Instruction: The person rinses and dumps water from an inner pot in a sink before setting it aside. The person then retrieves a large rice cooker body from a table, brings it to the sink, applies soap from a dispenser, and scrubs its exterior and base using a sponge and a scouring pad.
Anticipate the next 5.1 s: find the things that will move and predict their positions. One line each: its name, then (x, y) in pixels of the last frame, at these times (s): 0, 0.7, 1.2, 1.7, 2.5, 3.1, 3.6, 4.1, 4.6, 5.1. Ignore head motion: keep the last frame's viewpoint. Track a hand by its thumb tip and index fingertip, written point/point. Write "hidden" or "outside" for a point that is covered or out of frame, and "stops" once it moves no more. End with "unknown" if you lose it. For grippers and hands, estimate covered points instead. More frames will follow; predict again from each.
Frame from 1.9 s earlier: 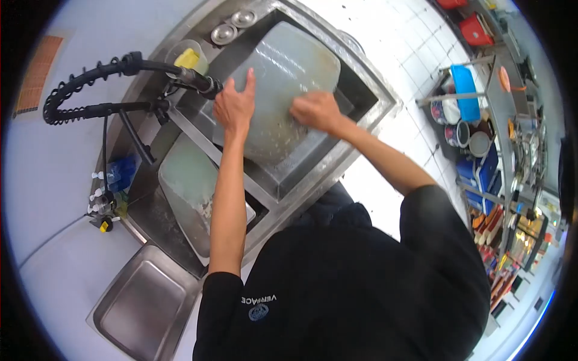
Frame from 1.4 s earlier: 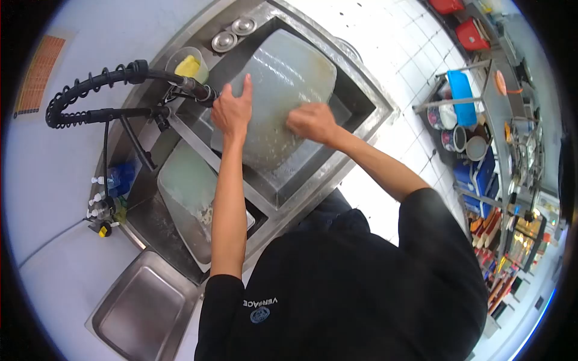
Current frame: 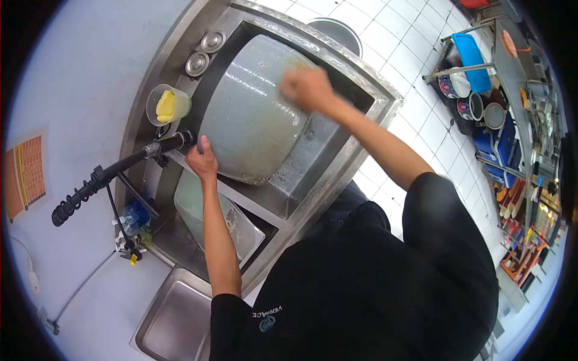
large grey-green rice cooker body: (257, 110) (256, 108) (256, 109) (243, 123) (242, 136) stops
steel wool scouring pad: hidden (282, 57) (290, 69) (299, 81) (259, 201) (248, 214) hidden hidden hidden hidden
blue dish soap bottle: (137, 213) (137, 213) (137, 213) (137, 213) (134, 209) (165, 234) (238, 233) (257, 229) (254, 237) (260, 241)
white soap pump with tube: (117, 225) (117, 225) (117, 225) (117, 225) (119, 221) (153, 253) (221, 254) (246, 254) (234, 267) (227, 274)
left hand: (205, 137)/(203, 147) (203, 137)/(203, 149) (202, 136)/(203, 149) (196, 166)/(185, 170) (134, 204)/(125, 217) (166, 228)/(156, 240) (248, 237)/(226, 237) (268, 237)/(250, 228) (251, 244)/(246, 236) (246, 249)/(247, 239)
right hand: (284, 90)/(291, 89) (277, 60)/(284, 62) (279, 76)/(285, 79) (290, 64)/(298, 74) (245, 189)/(250, 194) (240, 215)/(239, 210) (251, 236)/(232, 219) (268, 230)/(250, 213) (263, 240)/(246, 220) (264, 246)/(250, 219)

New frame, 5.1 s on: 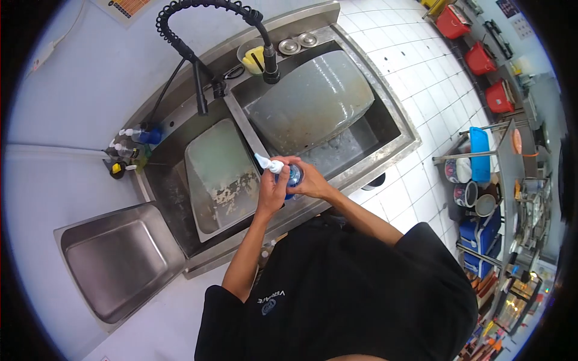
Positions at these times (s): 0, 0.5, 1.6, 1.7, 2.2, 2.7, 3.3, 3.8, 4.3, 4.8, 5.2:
blue dish soap bottle: (291, 178) (334, 138) (359, 92) (358, 91) (329, 106) (313, 110) (286, 140) (280, 139) (269, 147) (266, 141) (251, 147)
white soap pump with tube: (270, 164) (208, 105) (193, 119) (194, 119) (195, 124) (198, 114) (173, 119) (250, 107) (251, 121) (243, 118) (229, 123)
left hand: (286, 166)/(288, 162) (254, 97)/(260, 85) (226, 106)/(232, 101) (226, 106)/(233, 101) (228, 113)/(234, 108) (232, 105)/(234, 102) (216, 113)/(217, 107) (263, 109)/(279, 107) (266, 128)/(264, 118) (262, 127)/(250, 126) (247, 136)/(241, 129)
right hand: (285, 191)/(284, 163) (332, 142)/(336, 113) (354, 94)/(353, 77) (353, 92)/(352, 73) (323, 109)/(318, 87) (315, 115)/(313, 86) (290, 147)/(290, 114) (285, 148)/(283, 111) (275, 154)/(273, 117) (267, 149)/(270, 114) (256, 156)/(255, 123)

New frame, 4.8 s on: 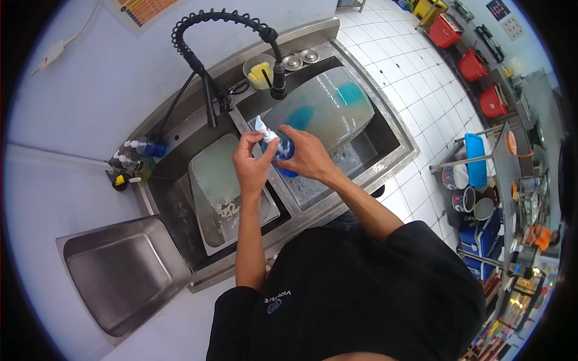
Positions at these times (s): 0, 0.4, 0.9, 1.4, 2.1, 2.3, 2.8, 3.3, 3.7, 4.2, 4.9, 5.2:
steel wool scouring pad: hidden hidden hidden hidden hidden hidden hidden hidden (287, 168) (315, 156) (377, 87) (361, 78)
blue dish soap bottle: (284, 153) (275, 160) (269, 157) (268, 157) (264, 160) (264, 160) (244, 159) (204, 173) (182, 146) (185, 122) stops
white soap pump with tube: (266, 131) (256, 136) (248, 132) (246, 132) (243, 132) (244, 133) (224, 137) (172, 169) (168, 139) (169, 113) (179, 104) (179, 104)
left hand: (275, 141)/(263, 139) (262, 149)/(255, 142) (262, 146)/(255, 137) (256, 149)/(252, 138) (248, 152)/(244, 142) (250, 154)/(249, 144) (266, 178)/(237, 148) (219, 170)/(197, 166) (189, 138)/(168, 144) (188, 115)/(170, 120) (322, 127)/(316, 117) (330, 81)/(318, 72)
right hand: (279, 162)/(281, 129) (270, 169)/(268, 137) (264, 166)/(260, 134) (264, 167)/(259, 135) (261, 172)/(252, 138) (261, 172)/(252, 139) (251, 171)/(237, 138) (226, 177)/(214, 151) (279, 179)/(278, 164) (308, 155)/(307, 154) (373, 89)/(375, 86) (356, 88)/(354, 79)

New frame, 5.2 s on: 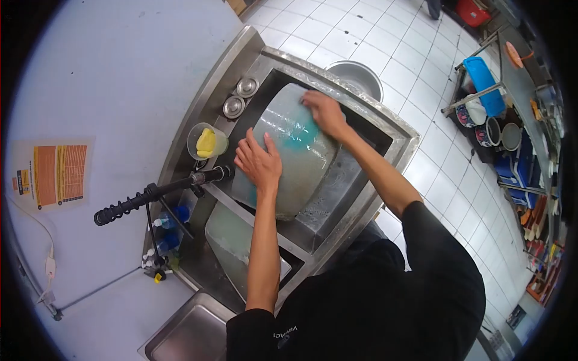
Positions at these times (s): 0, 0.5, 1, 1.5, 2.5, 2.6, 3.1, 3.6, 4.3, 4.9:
steel wool scouring pad: (304, 101) hidden hidden hidden hidden (313, 136) hidden hidden (324, 99) (332, 106)
left hand: (266, 137)/(248, 132) (250, 140)/(248, 140) (247, 137)/(248, 137) (246, 136)/(247, 137) (245, 141)/(246, 143) (247, 136)/(247, 138) (246, 133)/(247, 134) (245, 140)/(246, 142) (244, 139)/(243, 143) (235, 142)/(237, 150)
right hand: (304, 117)/(296, 109) (296, 133)/(284, 127) (283, 117)/(272, 111) (326, 128)/(317, 120) (332, 133)/(323, 128) (328, 137)/(320, 134) (333, 115)/(329, 111) (313, 140)/(306, 139) (330, 107)/(321, 103) (324, 112)/(315, 107)

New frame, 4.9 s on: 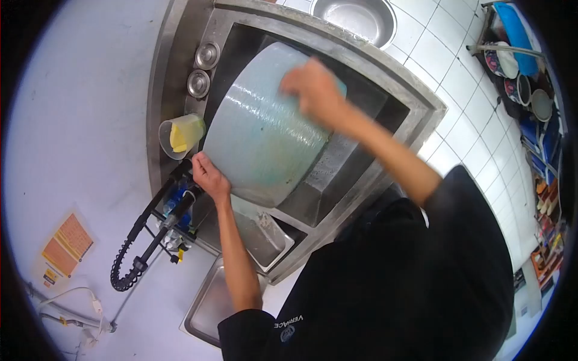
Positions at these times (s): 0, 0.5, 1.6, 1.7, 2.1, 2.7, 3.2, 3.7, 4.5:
steel wool scouring pad: (317, 76) (328, 85) hidden hidden (334, 99) (321, 137) (241, 219) (265, 199) (350, 131)
black spring faucet sprayer: (182, 206) (182, 206) (182, 206) (182, 206) (182, 206) (182, 206) (182, 206) (207, 229) (229, 210)
left hand: (199, 151)/(207, 154) (200, 165)/(207, 164) (200, 168)/(206, 163) (198, 166)/(208, 163) (197, 171)/(205, 168) (200, 175)/(197, 167) (197, 183)/(193, 181) (182, 225)/(183, 223) (188, 226)/(184, 218)
right hand: (307, 85)/(292, 81) (324, 110)/(315, 105) (332, 98)/(321, 96) (332, 112)/(320, 110) (339, 105)/(328, 103) (321, 131)/(318, 124) (232, 209)/(231, 208) (250, 187)/(253, 182) (355, 116)/(351, 119)

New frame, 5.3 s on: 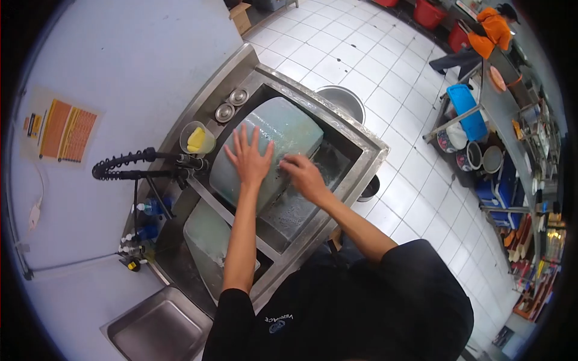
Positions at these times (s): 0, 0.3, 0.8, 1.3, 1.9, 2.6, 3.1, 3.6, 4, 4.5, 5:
large grey-green rice cooker body: (266, 149) (271, 153) (269, 154) (268, 155) (268, 155) (268, 155) (261, 163) stops
steel wool scouring pad: (284, 167) (291, 157) (298, 157) (275, 169) (290, 155) (307, 147) (238, 221) (197, 204) hidden hidden hidden
left hand: (270, 143)/(256, 128) (264, 134)/(244, 119) (256, 125)/(239, 125) (256, 124)/(238, 127) (253, 127)/(237, 130) (251, 130)/(238, 125) (183, 204)/(177, 204) (169, 211)/(172, 210) (164, 218)/(173, 213) (178, 211)/(182, 202) (164, 188)/(170, 188)
right hand: (296, 162)/(289, 156) (303, 158)/(297, 152) (303, 161)/(299, 155) (292, 161)/(286, 157) (292, 165)/(290, 160) (308, 153)/(306, 147) (235, 209)/(234, 213) (186, 196)/(194, 199) (173, 206)/(174, 205) (166, 204)/(170, 205) (169, 198)/(170, 204)

